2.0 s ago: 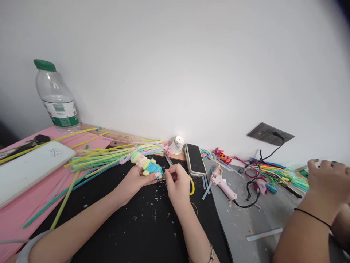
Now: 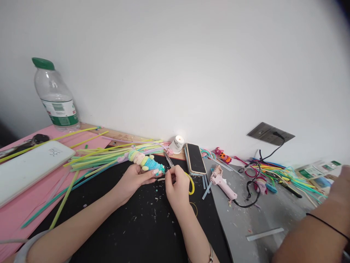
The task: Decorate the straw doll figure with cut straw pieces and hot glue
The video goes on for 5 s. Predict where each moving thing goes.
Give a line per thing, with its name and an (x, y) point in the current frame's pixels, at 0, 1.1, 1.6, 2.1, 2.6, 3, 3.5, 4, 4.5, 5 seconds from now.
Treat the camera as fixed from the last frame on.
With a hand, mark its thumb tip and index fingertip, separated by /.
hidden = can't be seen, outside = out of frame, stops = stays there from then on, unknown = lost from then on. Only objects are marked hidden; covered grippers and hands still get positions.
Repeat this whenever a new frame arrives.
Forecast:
right hand: (169, 172)/(169, 179) (166, 174)/(165, 180) (168, 170)/(168, 174) (166, 171)/(167, 173) (163, 175)/(165, 175) (166, 174)/(162, 174) (168, 174)/(164, 172) (169, 172)/(166, 170) (166, 175)/(163, 173) (164, 173)/(166, 174)

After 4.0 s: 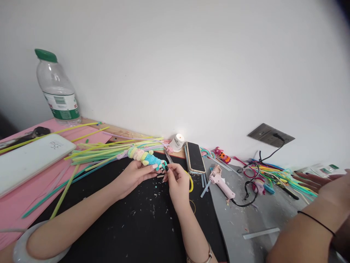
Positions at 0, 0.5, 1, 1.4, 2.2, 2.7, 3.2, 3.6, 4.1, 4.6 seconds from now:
left hand: (157, 165)/(159, 162) (157, 166)/(159, 164) (156, 166)/(158, 163) (158, 168)/(160, 165) (159, 174)/(162, 172) (158, 168)/(160, 166) (156, 165)/(157, 164) (156, 166)/(158, 164) (158, 167)/(159, 163) (158, 169)/(158, 163)
right hand: (169, 169)/(166, 167) (166, 172)/(163, 170) (165, 170)/(166, 171) (166, 169)/(167, 172) (171, 170)/(168, 172) (170, 170)/(168, 174) (169, 171)/(168, 176) (169, 171)/(168, 176) (164, 173)/(163, 179) (168, 170)/(167, 173)

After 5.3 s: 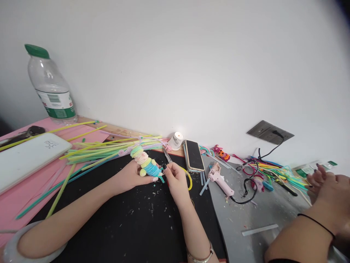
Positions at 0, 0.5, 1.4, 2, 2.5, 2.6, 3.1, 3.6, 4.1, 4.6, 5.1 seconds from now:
left hand: (158, 178)/(161, 168) (157, 176)/(158, 167) (155, 175)/(156, 168) (155, 171)/(157, 164) (156, 174)/(156, 167) (156, 173)/(156, 167) (157, 171)/(154, 167) (158, 171)/(154, 168) (157, 170)/(155, 167) stops
right hand: (165, 166)/(166, 174) (165, 168)/(165, 175) (162, 171)/(161, 176) (166, 167)/(165, 171) (163, 171)/(162, 177) (162, 171)/(161, 178) (164, 169)/(163, 176) (165, 170)/(162, 173) (164, 171)/(161, 175) (164, 171)/(160, 176) (162, 173)/(158, 176)

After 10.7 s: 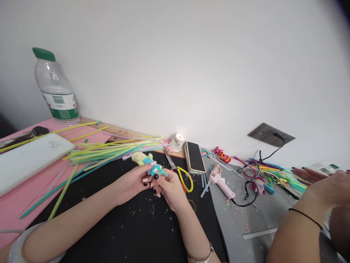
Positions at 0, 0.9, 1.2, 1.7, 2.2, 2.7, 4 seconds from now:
left hand: (156, 164)/(152, 172) (155, 167)/(152, 174) (154, 163)/(153, 169) (156, 169)/(152, 177) (155, 166)/(154, 171) (162, 169)/(159, 173) (157, 170)/(151, 157)
right hand: (155, 174)/(154, 178) (154, 177)/(161, 183) (153, 178)/(160, 178) (153, 181)/(166, 182) (153, 179)/(162, 176) (160, 174)/(160, 166) (167, 171)/(168, 169)

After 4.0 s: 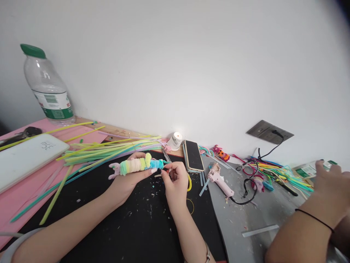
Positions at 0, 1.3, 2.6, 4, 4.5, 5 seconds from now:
pastel pipe-cleaner doll figure: (140, 165) (141, 166) (140, 165) (137, 156) (133, 154) (133, 152)
scissors with yellow and red handles: (168, 159) (168, 159) (168, 159) (171, 164) (171, 166) (177, 160)
left hand: (154, 169)/(148, 157) (153, 167)/(146, 158) (156, 169)/(152, 166) (147, 159)/(147, 158) (145, 156)/(143, 153) (143, 154)/(143, 152)
right hand: (164, 170)/(165, 168) (165, 170)/(164, 167) (162, 172)/(160, 181) (177, 167)/(177, 164) (177, 180)/(178, 172) (172, 166)/(181, 172)

